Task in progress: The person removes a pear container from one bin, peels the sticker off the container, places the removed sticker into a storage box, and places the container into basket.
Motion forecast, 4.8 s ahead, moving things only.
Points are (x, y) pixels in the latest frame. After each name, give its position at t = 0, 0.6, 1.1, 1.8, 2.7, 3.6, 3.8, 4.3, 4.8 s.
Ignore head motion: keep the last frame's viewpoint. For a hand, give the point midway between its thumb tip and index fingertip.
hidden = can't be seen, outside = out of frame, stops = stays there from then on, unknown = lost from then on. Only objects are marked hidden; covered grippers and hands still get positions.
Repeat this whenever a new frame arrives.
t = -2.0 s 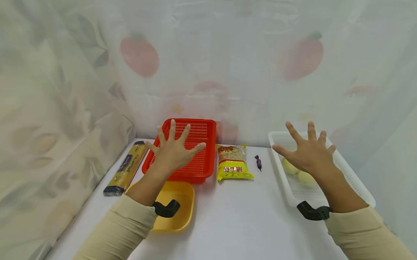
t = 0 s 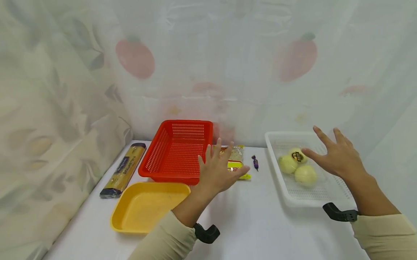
left hand: (236, 154) (255, 165) (267, 172) (278, 180) (289, 187) unknown
right hand: (308, 139) (310, 144) (312, 149) (314, 154) (312, 155) (308, 158) (309, 159) (312, 165) (310, 168)

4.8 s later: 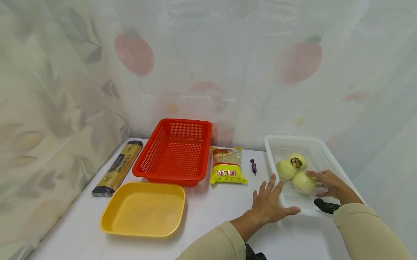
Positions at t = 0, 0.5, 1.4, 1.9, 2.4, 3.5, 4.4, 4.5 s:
clear plastic pear container: (298, 173) (299, 171) (305, 166) (310, 165) (313, 162) (314, 164) (304, 165) (303, 166)
round black and gold sticker: (296, 162) (296, 161) (303, 156) (309, 155) (312, 151) (314, 151) (304, 153) (304, 154)
right hand: (310, 175) (310, 171) (320, 166) (323, 165) (329, 161) (332, 164) (322, 167) (320, 168)

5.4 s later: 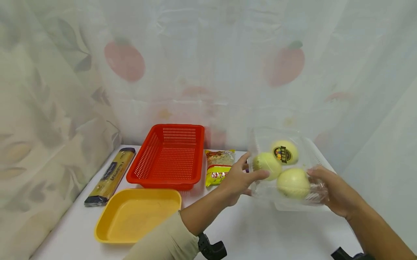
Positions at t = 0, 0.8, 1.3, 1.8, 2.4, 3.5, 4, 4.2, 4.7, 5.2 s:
clear plastic pear container: (284, 168) (260, 181) (245, 191) (236, 203) (229, 217) (226, 219) stops
round black and gold sticker: (282, 154) (256, 170) (243, 184) (236, 195) (229, 208) (225, 209) stops
left hand: (256, 161) (228, 178) (216, 192) (211, 205) (204, 217) (201, 222) (201, 222) (202, 222) (201, 221) (201, 219)
right hand: (302, 174) (280, 195) (263, 205) (254, 215) (249, 228) (244, 226) (243, 226) (245, 226) (248, 211) (238, 202)

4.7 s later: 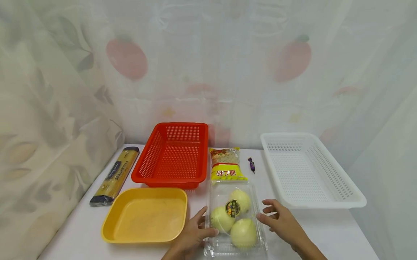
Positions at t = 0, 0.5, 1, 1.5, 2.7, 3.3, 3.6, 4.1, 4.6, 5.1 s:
round black and gold sticker: (233, 209) (233, 209) (233, 209) (231, 209) (231, 210) (232, 208) (233, 207) (234, 200) stops
right hand: (255, 209) (245, 200) (231, 198) (228, 201) (227, 204) (229, 204) (231, 202) (235, 198) stops

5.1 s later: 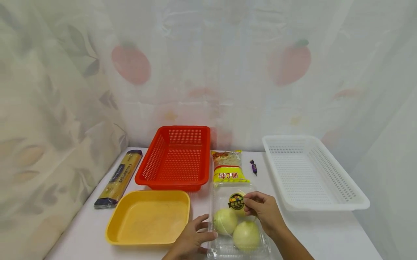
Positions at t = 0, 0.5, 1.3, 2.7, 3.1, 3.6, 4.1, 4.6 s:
left hand: (208, 226) (201, 223) (164, 208) (110, 213) (108, 218) (112, 222) (117, 225) (117, 225)

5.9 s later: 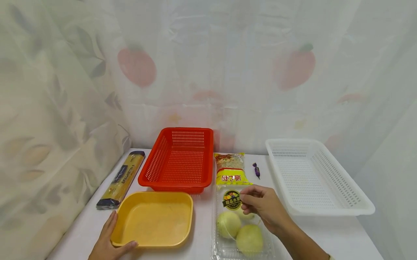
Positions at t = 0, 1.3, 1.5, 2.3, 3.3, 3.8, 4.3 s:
round black and gold sticker: (231, 200) (192, 195) (181, 194) (159, 205) (147, 214) (149, 219) (150, 222)
right hand: (236, 198) (196, 195) (185, 195) (163, 203) (151, 213) (152, 219) (151, 222)

